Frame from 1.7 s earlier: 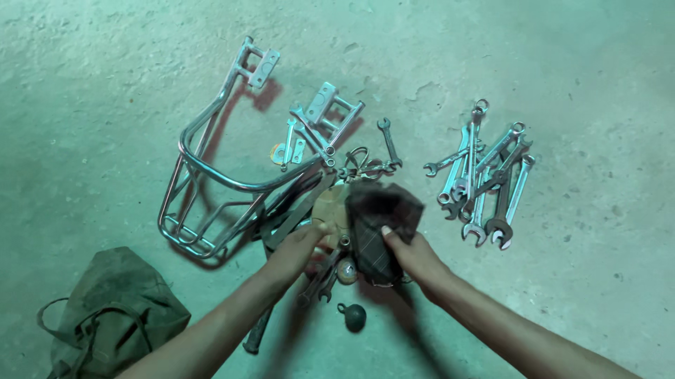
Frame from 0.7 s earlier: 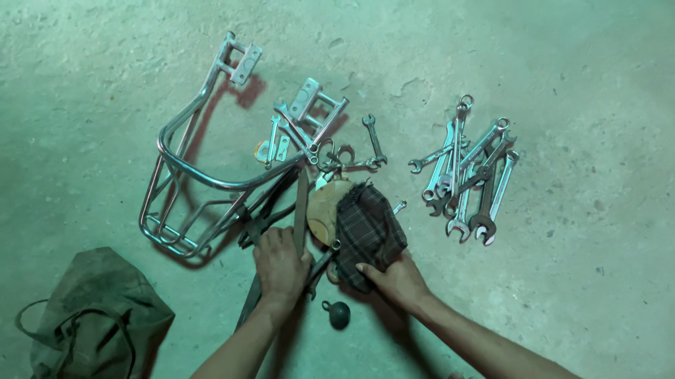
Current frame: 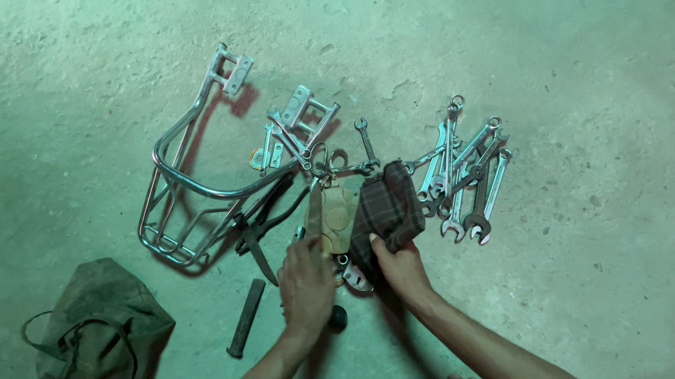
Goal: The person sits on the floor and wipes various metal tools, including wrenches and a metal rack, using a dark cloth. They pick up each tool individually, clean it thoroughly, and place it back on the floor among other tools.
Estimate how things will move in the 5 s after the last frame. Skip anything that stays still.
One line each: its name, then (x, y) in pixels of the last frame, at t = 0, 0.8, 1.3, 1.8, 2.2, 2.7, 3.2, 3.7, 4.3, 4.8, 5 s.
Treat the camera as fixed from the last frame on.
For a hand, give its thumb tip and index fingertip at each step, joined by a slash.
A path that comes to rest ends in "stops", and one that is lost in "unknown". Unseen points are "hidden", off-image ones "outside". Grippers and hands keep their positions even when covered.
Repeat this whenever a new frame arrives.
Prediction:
dark plaid cloth: (386, 216) (388, 213) (399, 216) (375, 232) (369, 238) (373, 222) (366, 221) (365, 221) (367, 217) (360, 220) (361, 218)
flat metal file: (314, 219) (322, 229) (341, 241) stops
black long-handled pliers: (267, 218) (267, 218) (267, 218) (279, 226) (318, 211) (313, 224) (307, 237) (302, 249) stops
round tan tape measure case: (337, 219) (345, 216) (363, 222) stops
left hand: (326, 258)/(313, 241) (335, 241)/(317, 208) (312, 221)/(286, 202) (311, 235)/(295, 225) (327, 216)/(320, 202) (343, 201)/(347, 173) (325, 215)/(326, 202) (320, 194)/(311, 163) (303, 172)/(272, 161) (298, 160)/(266, 166) (301, 168)/(274, 168)
right hand: (373, 237)/(381, 235) (377, 227)/(377, 232) (389, 229)/(391, 231) (368, 254)/(373, 256) (368, 263)/(374, 269) (365, 243)/(392, 263) (365, 241)/(391, 259) (364, 241)/(389, 254) (366, 237)/(390, 253) (364, 239)/(390, 246) (364, 237)/(385, 235)

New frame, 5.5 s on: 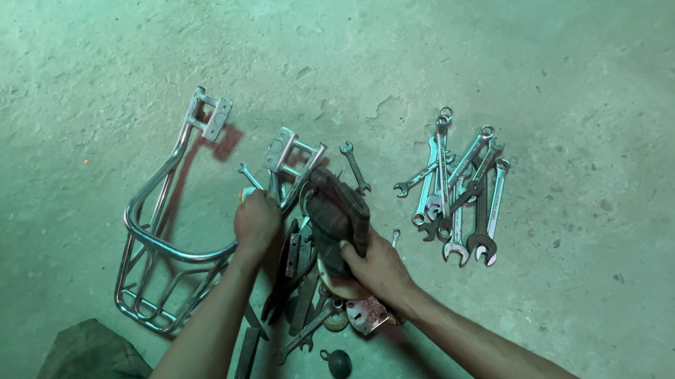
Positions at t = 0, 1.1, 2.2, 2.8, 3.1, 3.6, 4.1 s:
dark plaid cloth: (337, 219) (329, 245) (303, 249) (306, 248) (306, 250) (316, 264) (382, 213)
small silver combination wrench: (273, 189) (269, 191) (345, 224) stops
thin silver wrench: (252, 180) (252, 180) (252, 180) (255, 179) (256, 177) (311, 226) (311, 226)
left hand: (271, 197)/(268, 201) (271, 207)/(256, 211) (248, 188)/(240, 192) (278, 192)/(249, 198) (265, 198)/(248, 202) (243, 211)/(231, 207) (292, 249)/(294, 220)
right hand: (343, 245)/(351, 227) (338, 266)/(346, 230) (332, 277)/(329, 244) (340, 280)/(326, 248) (342, 281)/(327, 248) (349, 272)/(331, 252) (390, 233)/(394, 210)

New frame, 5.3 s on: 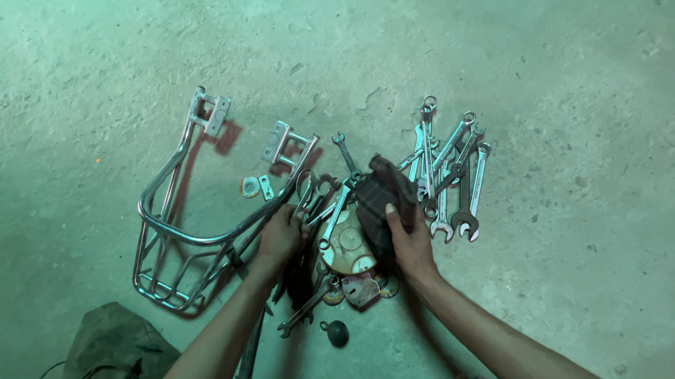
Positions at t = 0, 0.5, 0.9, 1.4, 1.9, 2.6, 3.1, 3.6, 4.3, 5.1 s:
dark plaid cloth: (384, 205) (316, 211) (301, 237) (324, 204) (302, 227) (277, 235) (304, 197) (297, 209) (299, 212) (310, 212)
small silver combination wrench: (322, 215) (315, 227) (308, 242) (293, 270) hidden hidden (287, 261) (285, 265) (290, 268) (294, 264)
left hand: (300, 216)/(305, 209) (333, 241)/(343, 239) (318, 270)/(321, 286) (289, 297)/(307, 258) (291, 272)/(295, 247) (293, 289)/(299, 295) (290, 289)/(296, 256) (297, 276)/(304, 268) (308, 295)/(313, 262) (305, 291)/(306, 261)
right hand: (390, 208)/(395, 195) (352, 247)/(331, 180) (327, 269)/(315, 229) (359, 236)/(325, 189) (346, 243)/(307, 210) (310, 272)/(282, 223) (349, 223)/(308, 184) (325, 263)/(298, 208) (324, 254)/(303, 205) (335, 246)/(306, 210)

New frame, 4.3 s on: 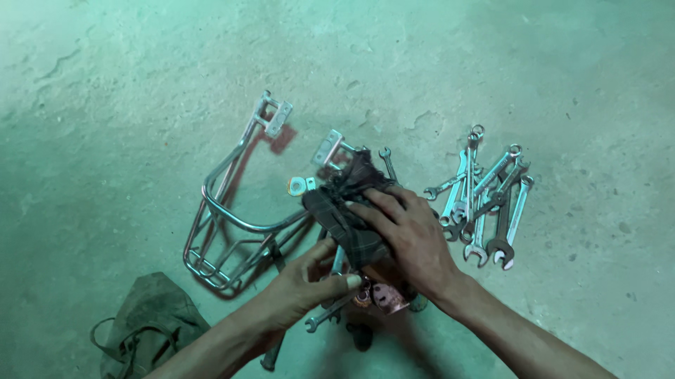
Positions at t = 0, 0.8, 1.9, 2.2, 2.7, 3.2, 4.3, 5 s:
dark plaid cloth: (352, 211) (361, 212) (356, 200) (405, 189) (387, 206) (429, 188) (362, 219) (345, 227)
small silver combination wrench: (339, 259) (340, 258) (343, 251) (377, 231) (374, 236) (349, 218) (345, 242) hidden
left hand: (354, 285)/(359, 258) (350, 283)/(350, 257) (354, 280)/(355, 253) (346, 264)/(347, 235) (338, 257)/(350, 246) (326, 241)/(343, 249) (335, 255)/(352, 262) (339, 244)/(349, 262)
right hand: (370, 252)/(357, 204) (379, 247)/(358, 209) (379, 249)/(356, 205) (406, 208)/(412, 188) (382, 216)/(396, 184) (418, 195)/(425, 177) (392, 250)/(366, 208) (372, 271)/(354, 226)

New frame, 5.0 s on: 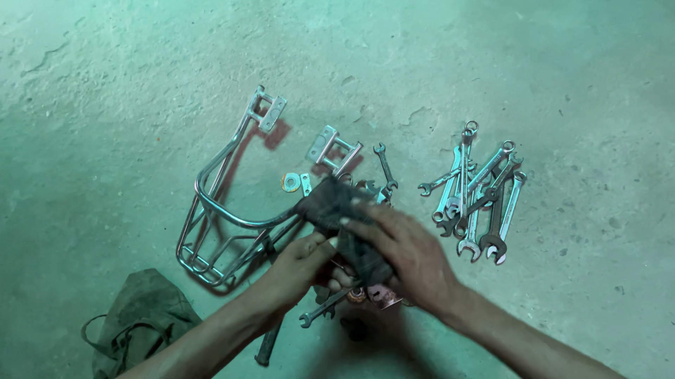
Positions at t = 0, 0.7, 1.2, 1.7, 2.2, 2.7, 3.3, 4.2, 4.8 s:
dark plaid cloth: (343, 223) (343, 249) (350, 221) (369, 198) (363, 211) (374, 239) (361, 215) (383, 215) (381, 218)
small silver combination wrench: hidden hidden (330, 246) (340, 232) (345, 235) (333, 197) (339, 203) (349, 212) (346, 217)
left hand: (336, 240)/(346, 258) (327, 243)/(341, 262) (321, 251)/(339, 248) (319, 251)/(342, 243) (331, 238)/(347, 247) (327, 196)/(345, 200) (341, 231)/(350, 241) (344, 220)/(342, 223) (339, 223)/(341, 218)
right hand: (370, 267)/(352, 221) (371, 292)/(344, 245) (371, 260)/(352, 212) (399, 242)/(370, 189) (393, 240)/(369, 203) (377, 243)/(370, 209) (368, 213)/(373, 178) (386, 202)/(389, 180) (387, 217)/(390, 193)

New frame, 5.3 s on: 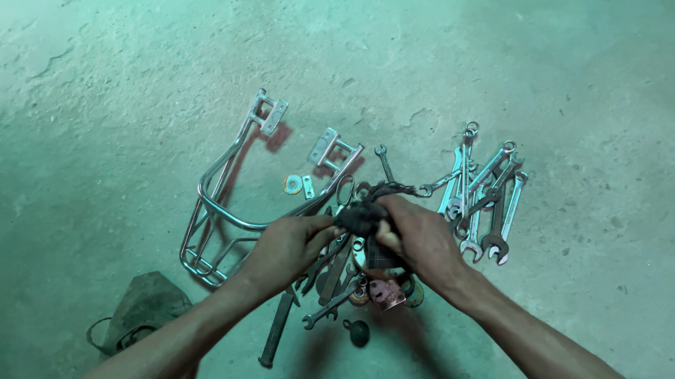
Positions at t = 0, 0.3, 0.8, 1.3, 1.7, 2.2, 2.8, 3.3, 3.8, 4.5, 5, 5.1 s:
dark plaid cloth: (374, 221) (379, 233) (371, 214) (376, 199) (384, 202) (413, 182) (342, 228) (362, 193) (339, 228) (314, 231) (239, 319) (248, 295)
small silver combination wrench: (347, 219) (348, 220) (346, 216) (344, 212) (350, 219) (358, 206) (358, 188) (347, 227) (349, 188) (318, 275) (290, 228) (292, 228)
left hand: (337, 233)/(337, 231) (338, 227)/(339, 224) (338, 232)/(335, 231) (328, 219)/(335, 243) (337, 225)/(351, 237) (338, 247)/(350, 235) (341, 256)/(350, 246) (346, 251)/(354, 249) (332, 246)/(340, 247) (329, 288)/(338, 300) (283, 331)/(299, 323) (282, 325)/(298, 326)
right hand: (377, 225)/(381, 204) (380, 214)/(378, 203) (380, 224)/(378, 199) (394, 194)/(382, 178) (392, 189)/(383, 182) (407, 186)/(418, 165) (377, 248)/(359, 228) (394, 215)/(375, 186) (387, 259)/(359, 230) (391, 269)/(342, 224) (337, 350)/(265, 316) (332, 323)/(278, 298)

